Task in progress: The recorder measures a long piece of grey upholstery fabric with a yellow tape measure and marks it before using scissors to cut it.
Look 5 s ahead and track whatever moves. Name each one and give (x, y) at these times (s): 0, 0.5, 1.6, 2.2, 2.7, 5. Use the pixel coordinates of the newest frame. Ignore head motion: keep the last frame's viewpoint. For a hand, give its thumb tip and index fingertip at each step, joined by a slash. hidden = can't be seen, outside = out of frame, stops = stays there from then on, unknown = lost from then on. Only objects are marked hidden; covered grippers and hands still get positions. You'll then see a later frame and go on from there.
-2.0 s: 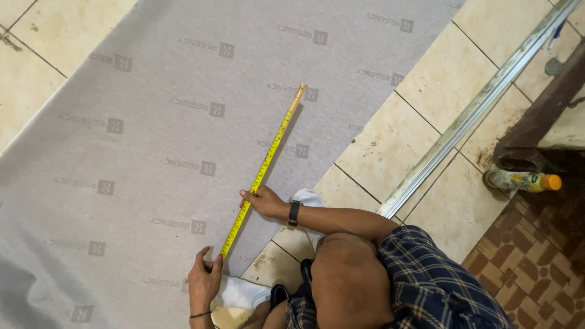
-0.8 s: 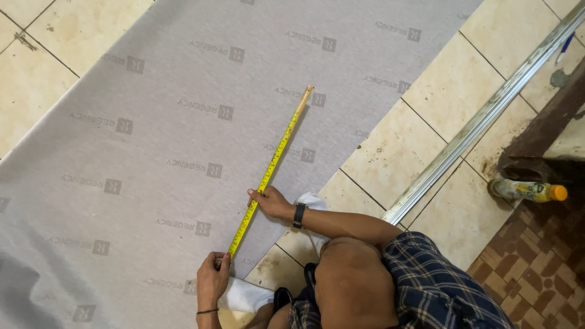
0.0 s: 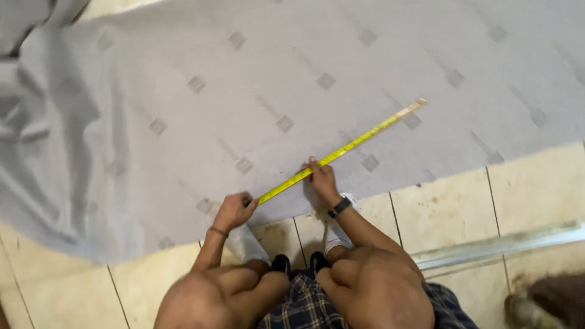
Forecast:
yellow tape measure with black case: (329, 158) (332, 154) (294, 173) (279, 179) (266, 181) (210, 215)
left hand: (257, 199)/(250, 202) (260, 203)/(254, 204) (258, 194)/(255, 195) (256, 187)/(251, 186) (250, 186)/(244, 185) (218, 209)/(212, 211)
right hand: (309, 159)/(302, 171) (316, 155)/(308, 167) (295, 164)/(290, 175) (303, 158)/(295, 170) (307, 156)/(301, 170) unknown

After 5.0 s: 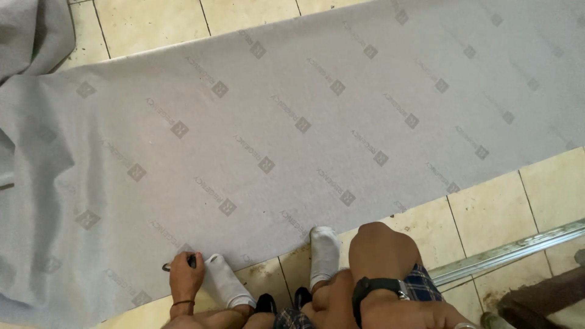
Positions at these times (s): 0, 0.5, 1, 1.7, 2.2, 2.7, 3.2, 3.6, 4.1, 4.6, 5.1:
yellow tape measure with black case: (191, 261) (192, 261) (192, 258) (180, 260) (173, 255) (179, 254) (154, 232) outside hidden hidden hidden
left hand: (199, 254)/(193, 257) (199, 254)/(194, 258) (197, 252)/(192, 256) (187, 252)/(179, 256) (177, 250)/(168, 241) (183, 253)/(179, 231) (163, 235)/(160, 238) outside outside outside outside

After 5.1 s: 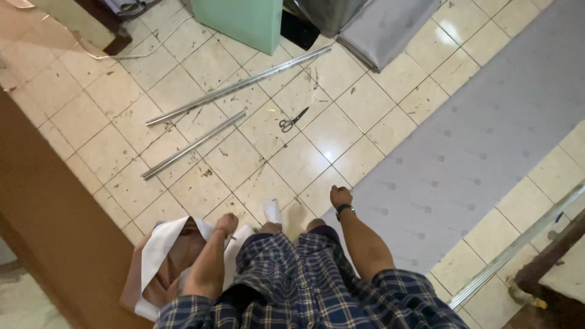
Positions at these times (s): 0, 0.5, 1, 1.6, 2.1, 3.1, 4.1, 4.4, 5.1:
yellow tape measure with black case: hidden (266, 116) (279, 114) (293, 110) (307, 107) (345, 142) (335, 138) (373, 158) (461, 133)
large scissors with dark blades: (292, 122) (292, 122) (301, 120) (305, 131) (306, 122) (352, 106) (355, 212) (400, 177) (470, 197)
left hand: (240, 213)/(239, 214) (272, 114)/(269, 118) (284, 114)/(281, 116) (288, 112)/(286, 112) (309, 112)/(310, 110) (335, 140)/(337, 137) (342, 145)/(334, 142) (384, 159)/(373, 163) (468, 139)/(462, 145)
right hand: (334, 183)/(337, 189) (319, 141)/(320, 145) (294, 122)/(300, 126) (298, 139)/(306, 138) (306, 127)/(305, 125) (342, 115)/(352, 112) (348, 203)/(349, 220) (390, 172)/(394, 186) (463, 177)/(458, 193)

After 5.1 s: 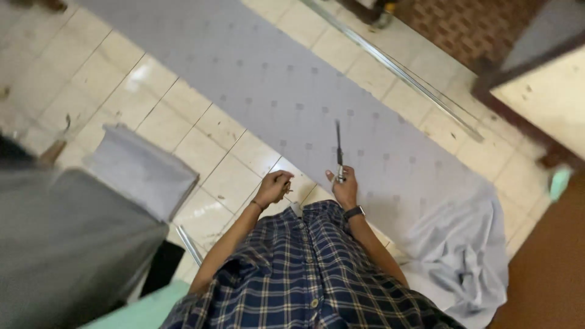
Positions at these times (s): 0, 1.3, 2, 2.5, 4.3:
yellow tape measure with black case: (282, 181) hidden (158, 268) (310, 304) hidden
large scissors with dark blades: (340, 157) hidden (212, 220) (306, 317) (280, 257)
short metal channel bar: outside outside outside outside (258, 163)
left hand: (287, 175)/(293, 176) (293, 22)/outside (177, 253)/(141, 254) (297, 305)/(296, 299) (288, 252)/(291, 255)
right hand: (324, 172)/(337, 166) (268, 159)/(261, 149) (251, 227)/(243, 226) (304, 296)/(297, 310) (292, 124)/(287, 118)

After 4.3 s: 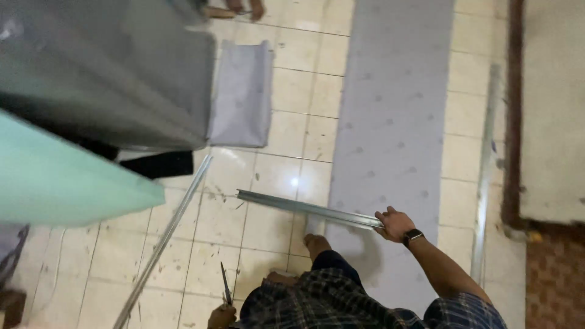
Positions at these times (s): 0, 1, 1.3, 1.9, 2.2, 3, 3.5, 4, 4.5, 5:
large scissors with dark blades: (227, 291) (376, 45) (386, 1) outside outside outside outside outside outside outside
short metal channel bar: (311, 210) (464, 63) (476, 13) outside outside outside outside outside outside outside
left hand: (237, 297)/(236, 301) (374, 56)/(365, 59) (386, 8)/(378, 12) outside outside outside outside outside outside outside
right hand: (375, 230)/(378, 220) (486, 99)/(496, 105) (496, 40)/(504, 49) outside outside outside outside outside outside outside

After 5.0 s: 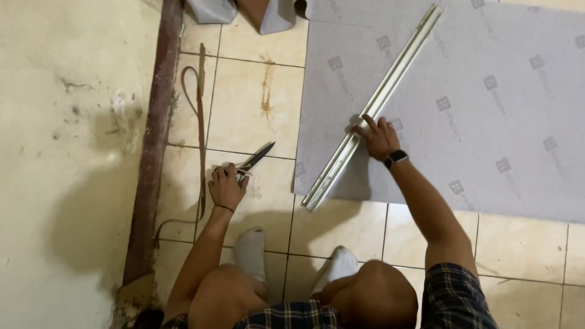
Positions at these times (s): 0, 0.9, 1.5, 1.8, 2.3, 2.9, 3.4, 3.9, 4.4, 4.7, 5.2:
yellow tape measure with black case: (222, 174) (232, 191) stops
large scissors with dark blades: (249, 163) (253, 174) stops
short metal channel bar: (372, 108) (378, 131) (330, 118) (324, 125) (321, 130) (317, 129) stops
left hand: (247, 180)/(232, 168) (290, 178)/(285, 163) (311, 215)/(306, 200) (303, 202)/(302, 193) (303, 207)/(306, 198) (301, 205)/(303, 198) (314, 229)/(298, 200) (309, 228)/(300, 202) (309, 229)/(300, 202) stops
right hand: (371, 141)/(354, 128) (376, 75)/(395, 55) (324, 103)/(340, 101) (318, 109)/(333, 107) (318, 113)/(331, 108) (314, 109)/(330, 102) (313, 122)/(326, 116) stops

